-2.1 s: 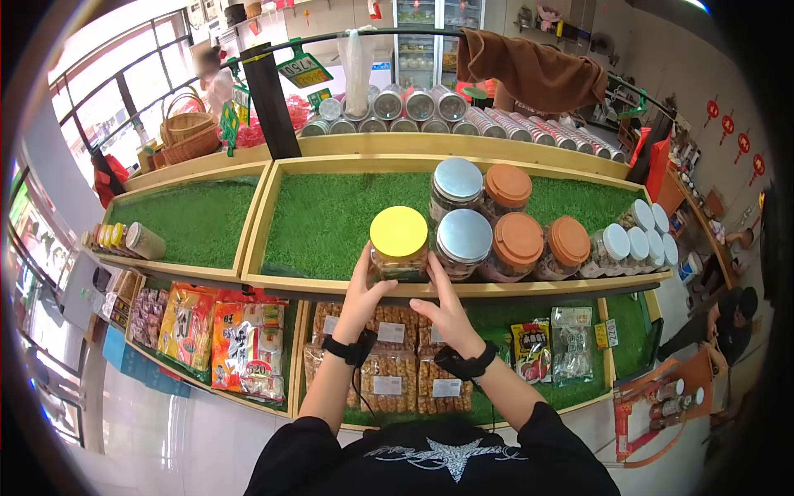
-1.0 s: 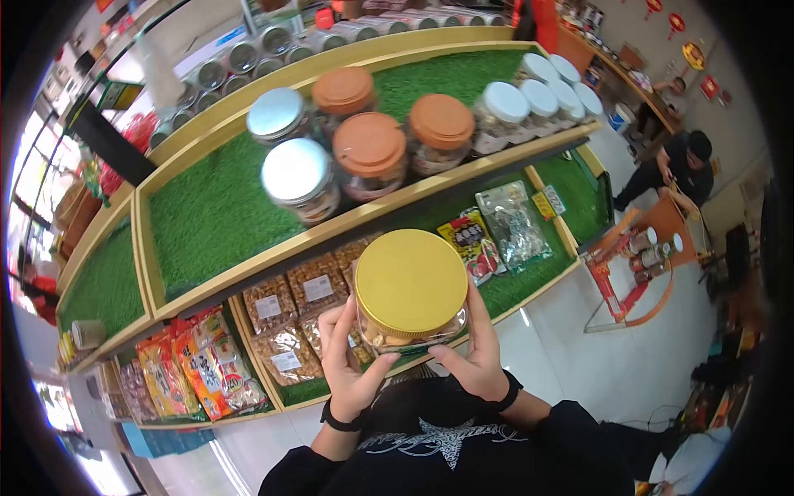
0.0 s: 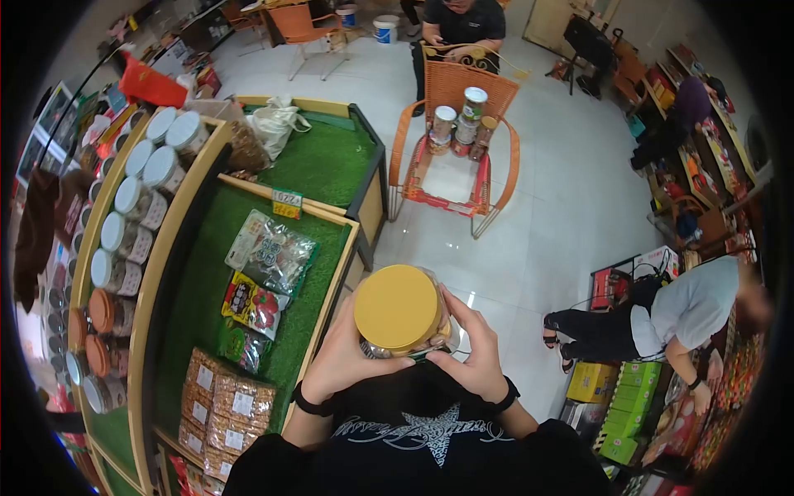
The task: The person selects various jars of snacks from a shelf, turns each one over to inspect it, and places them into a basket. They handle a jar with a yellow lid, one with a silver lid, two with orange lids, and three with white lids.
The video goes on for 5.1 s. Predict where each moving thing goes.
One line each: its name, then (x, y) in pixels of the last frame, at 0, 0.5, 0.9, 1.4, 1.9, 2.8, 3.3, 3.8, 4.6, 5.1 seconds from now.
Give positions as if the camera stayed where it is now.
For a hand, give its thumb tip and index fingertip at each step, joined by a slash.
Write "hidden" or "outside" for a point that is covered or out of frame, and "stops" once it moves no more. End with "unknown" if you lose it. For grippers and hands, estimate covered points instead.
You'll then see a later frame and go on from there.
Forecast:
yellow-lid snack jar: (399, 311) (439, 209) (439, 168) (459, 115) (457, 114) (428, 138) (431, 139) (445, 133) (438, 133) (435, 132)
tall clear jar with white lid and yellow label: (442, 126) (442, 126) (442, 126) (442, 126) (442, 126) (441, 127) (447, 106) (450, 109) (447, 101) (446, 104)
left hand: (409, 364)/(378, 284) (436, 226)/(428, 156) (434, 160)/(431, 114) (467, 106)/(454, 74) (466, 100)/(452, 81) (425, 130)/(423, 116) (430, 132)/(429, 117) (443, 126)/(439, 111) (436, 128)/(437, 112) (435, 134)/(429, 116)
right hand: (428, 355)/(450, 292) (454, 230)/(480, 187) (446, 173)/(471, 148) (478, 111)/(488, 94) (479, 106)/(477, 96) (436, 122)/(448, 108) (444, 99)/(453, 87) (449, 100)/(457, 88) (446, 95)/(448, 80) (443, 98)/(448, 81)

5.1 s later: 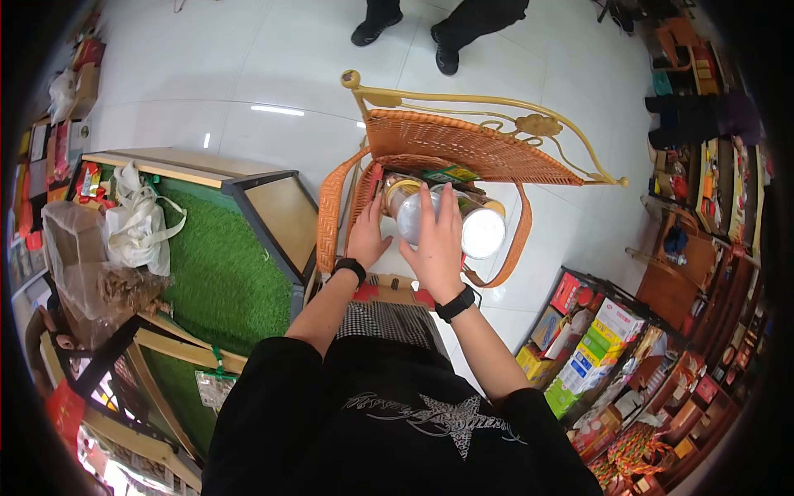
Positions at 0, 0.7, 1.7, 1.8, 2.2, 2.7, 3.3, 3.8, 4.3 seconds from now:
left hand: (389, 239)/(377, 195) (392, 346)/(348, 330) outside outside outside outside outside outside outside
right hand: (409, 238)/(429, 188) (470, 349)/(487, 322) outside outside outside outside outside outside outside

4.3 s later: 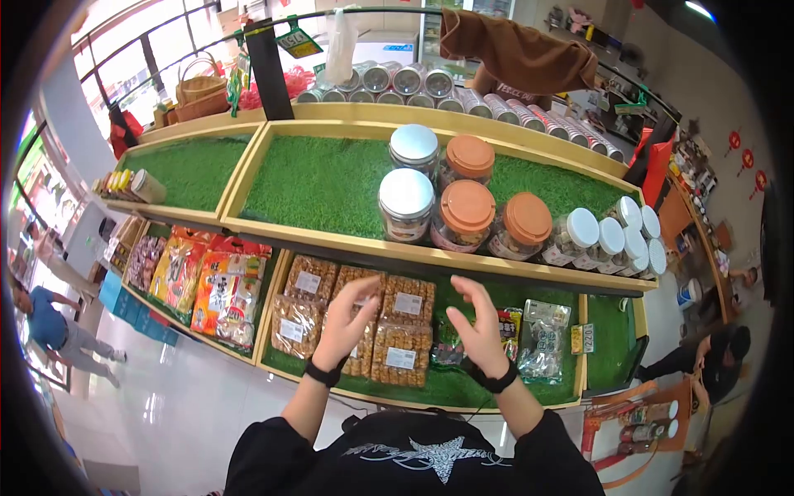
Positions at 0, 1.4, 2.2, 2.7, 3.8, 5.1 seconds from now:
silver-lid snack jar: (406, 205) (452, 354) (598, 454) (618, 478) (652, 431) (638, 416)
left hand: (375, 302)/(375, 280) (424, 392)/(428, 340) (583, 455)/(597, 429) (614, 472)/(614, 460) (647, 427)/(645, 422) (641, 395)/(636, 387)
right hand: (451, 311)/(456, 283) (455, 413)/(480, 359) (585, 489)/(605, 464) outside/(622, 491) (661, 438)/(653, 440) (633, 425)/(628, 425)

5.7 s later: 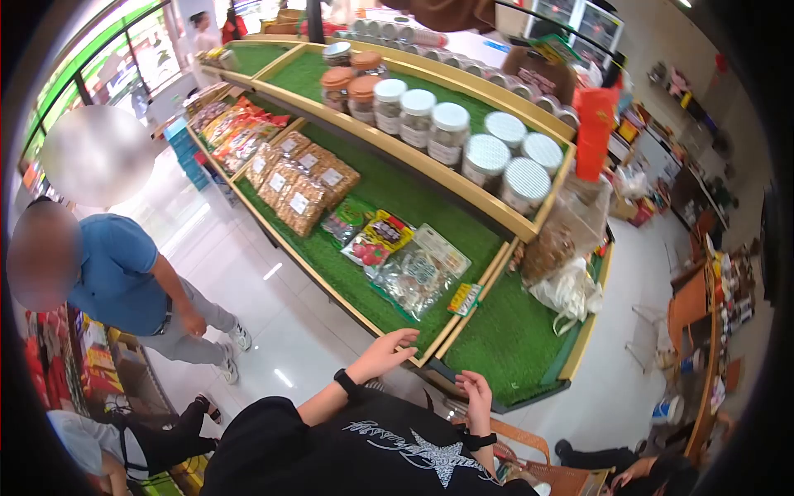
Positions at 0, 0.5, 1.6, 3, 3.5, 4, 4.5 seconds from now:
left hand: (414, 350)/(417, 332) (332, 356)/(326, 341) (264, 378)/(257, 369) (244, 190)/(250, 186) (260, 189)/(268, 189) (300, 173)/(310, 171) (287, 88)/(299, 81)
right hand: (467, 382)/(464, 372) (408, 330)/(400, 325) (322, 313)/(316, 313) (328, 249)/(330, 248) (332, 281)/(336, 280) (392, 314)/(399, 314) (322, 113)/(327, 106)

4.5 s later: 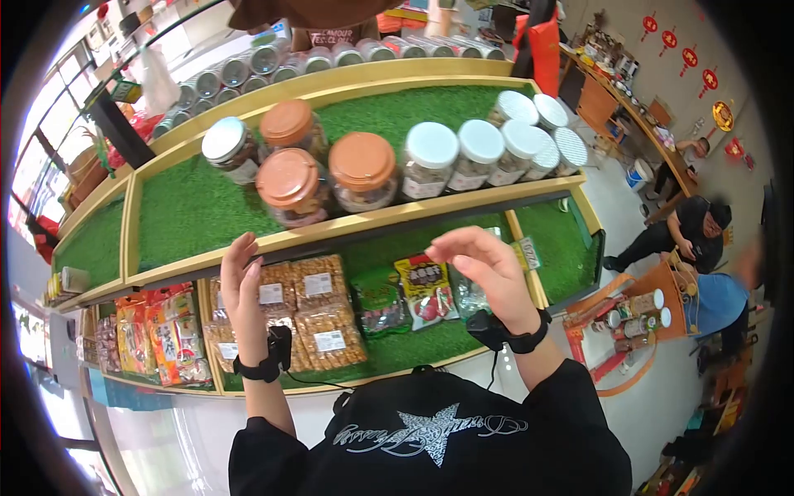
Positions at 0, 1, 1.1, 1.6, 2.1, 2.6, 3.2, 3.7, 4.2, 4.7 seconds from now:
silver-lid jar with dark contents: (232, 149) (226, 148) (218, 149) (293, 239) (539, 384) (619, 450) (611, 460) (660, 391) (660, 346) (671, 321)
left hand: (253, 266)/(245, 235) (219, 172)/(212, 134) (212, 178)/(203, 135) (275, 327)/(223, 213) (477, 432)/(518, 347) (588, 472)/(625, 427) (600, 466)/(616, 441) (655, 394)/(662, 373) (658, 347)/(655, 332) (673, 319)/(666, 308)
right hand: (455, 260)/(440, 243) (219, 161)/(227, 136) (214, 172)/(226, 131) (286, 351)/(346, 241) (503, 445)/(572, 405) (589, 486)/(626, 463) unknown

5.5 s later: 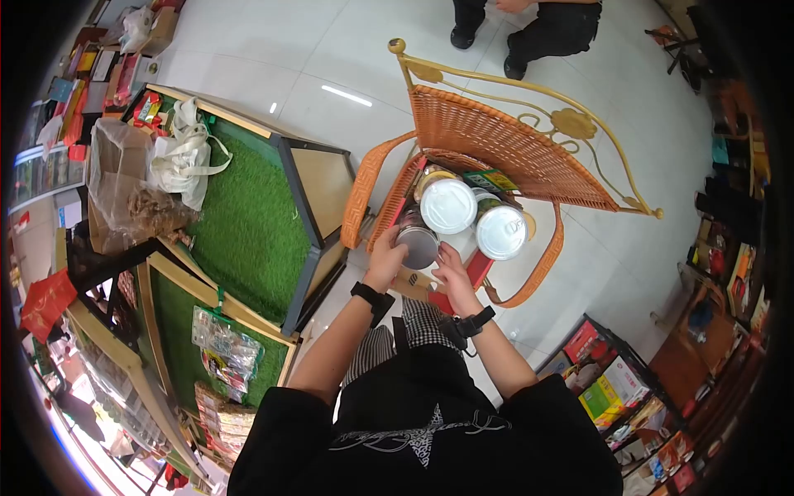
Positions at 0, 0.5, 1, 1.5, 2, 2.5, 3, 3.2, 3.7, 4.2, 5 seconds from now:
left hand: (406, 248)/(402, 225) (393, 251)/(389, 232) (274, 392)/(250, 372) (255, 494)/(252, 488) outside outside outside outside outside outside outside
right hand: (438, 270)/(441, 242) (432, 262)/(449, 246) (367, 345)/(366, 319) (284, 431)/(278, 422) (272, 460)/(266, 456) (244, 463)/(240, 459) (224, 448)/(221, 445) (219, 443)/(216, 440) (210, 445)/(207, 441) (212, 453)/(208, 449) (162, 455)/(151, 452)

